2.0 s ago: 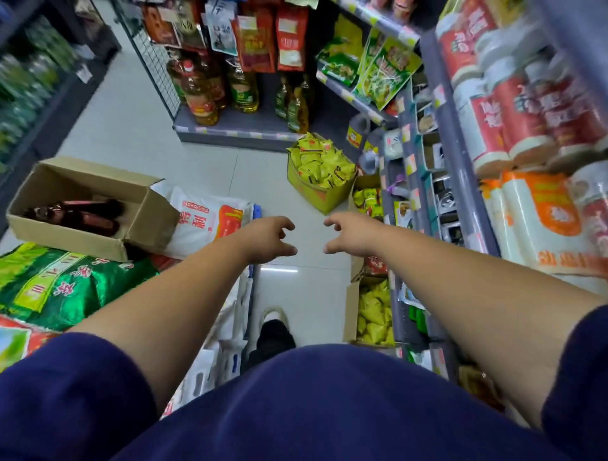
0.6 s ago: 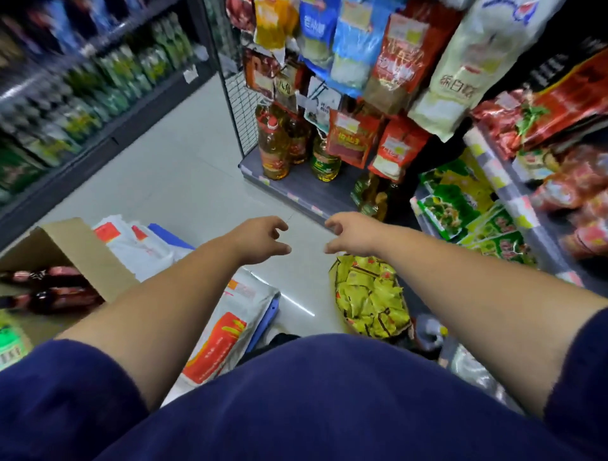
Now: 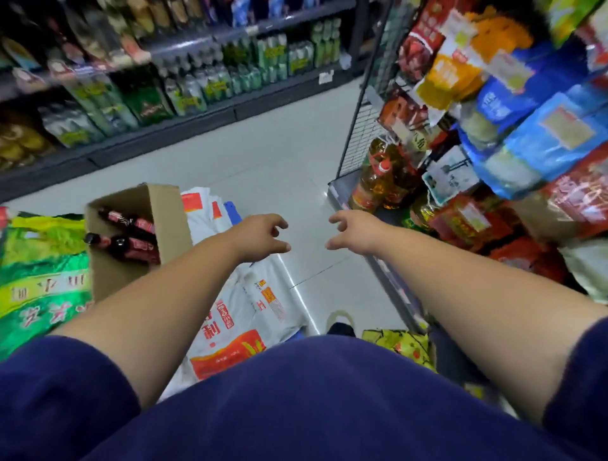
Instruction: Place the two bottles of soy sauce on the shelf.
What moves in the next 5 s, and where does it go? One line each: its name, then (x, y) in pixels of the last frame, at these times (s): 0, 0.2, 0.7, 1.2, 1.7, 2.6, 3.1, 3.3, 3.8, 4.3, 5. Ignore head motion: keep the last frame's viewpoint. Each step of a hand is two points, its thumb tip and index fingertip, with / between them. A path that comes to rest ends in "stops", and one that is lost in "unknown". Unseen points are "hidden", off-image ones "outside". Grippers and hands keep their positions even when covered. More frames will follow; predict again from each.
dark soy sauce bottle with red label: (128, 248) (128, 248) (128, 248) (128, 248) (128, 248) (128, 248) (129, 248) (133, 250) (135, 251) (76, 268) (45, 426)
dark soy sauce bottle with red label: (133, 224) (133, 224) (133, 224) (133, 224) (133, 224) (133, 224) (138, 228) (140, 229) (138, 226) (77, 229) (50, 338)
left hand: (290, 247)/(286, 227) (246, 232)/(235, 217) (191, 294)/(174, 293) (135, 300)/(108, 300) (128, 244)/(91, 254) (120, 236)/(80, 241) (119, 233)/(93, 237) (116, 239)/(98, 240) (112, 243)/(96, 240) (38, 260)/(5, 253) outside
right hand: (324, 248)/(331, 221) (284, 221)/(280, 197) (214, 250)/(192, 233) (163, 248)/(136, 226) (133, 216)/(102, 201) (122, 228)/(93, 207) (114, 223)/(102, 213) (113, 222)/(97, 221) (121, 217)/(99, 220) (62, 220)/(28, 220) outside

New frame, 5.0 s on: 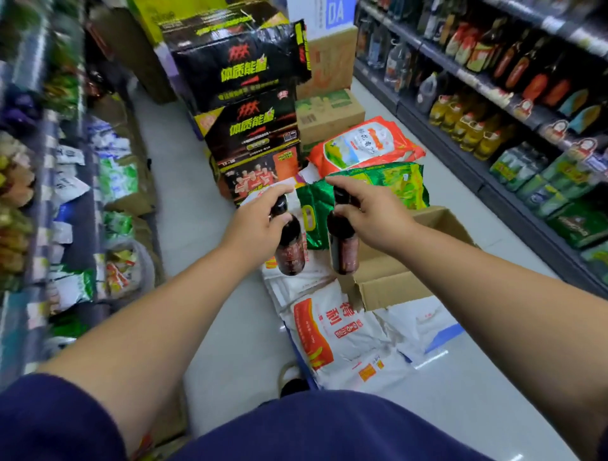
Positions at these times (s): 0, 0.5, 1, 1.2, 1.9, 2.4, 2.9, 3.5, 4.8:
dark soy sauce bottle with red label: (288, 240) (184, 268) (65, 229) (41, 223) (27, 171) (43, 97) (48, 69) (53, 27) outside
dark soy sauce bottle with red label: (343, 236) (225, 247) (75, 211) (48, 202) (44, 143) (62, 67) (55, 39) outside outside
left hand: (285, 214)/(292, 190) (159, 240)/(157, 215) (22, 200)/(19, 177) outside outside (11, 60)/outside (23, 34)/(18, 22) outside outside
right hand: (338, 208)/(328, 178) (211, 210)/(190, 184) (71, 182)/(52, 158) (40, 171)/(22, 148) (33, 113)/(15, 94) (47, 46)/(31, 30) (47, 20)/(37, 8) outside outside

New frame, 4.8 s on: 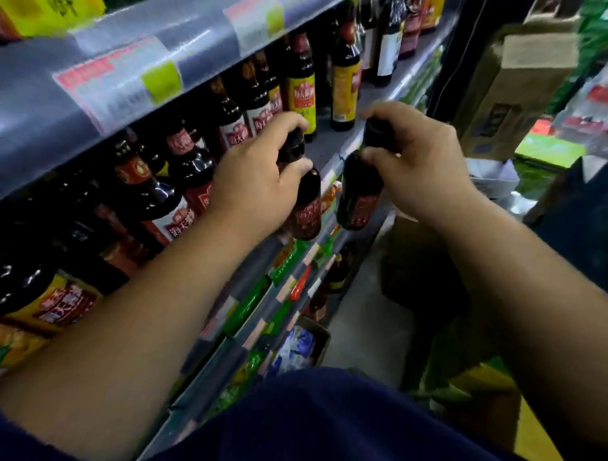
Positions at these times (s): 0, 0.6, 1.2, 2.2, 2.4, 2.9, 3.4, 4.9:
dark soy sauce bottle with red label: (302, 193) (291, 140) (279, 138) (261, 144) (257, 143) (252, 145) stops
dark soy sauce bottle with red label: (363, 183) (315, 128) (303, 129) (288, 130) (285, 132) (278, 130) stops
left hand: (309, 158)/(308, 124) (284, 120)/(274, 87) (276, 127)/(242, 70) (278, 171)/(221, 122) (278, 168)/(219, 124) (273, 174)/(221, 145) (271, 172)/(219, 148) (298, 193)/(241, 160)
right hand: (368, 151)/(362, 110) (312, 97)/(298, 64) (296, 101)/(278, 61) (290, 160)/(291, 96) (293, 168)/(296, 111) (287, 173)/(286, 117) (282, 172)/(281, 120) (287, 176)/(289, 125)

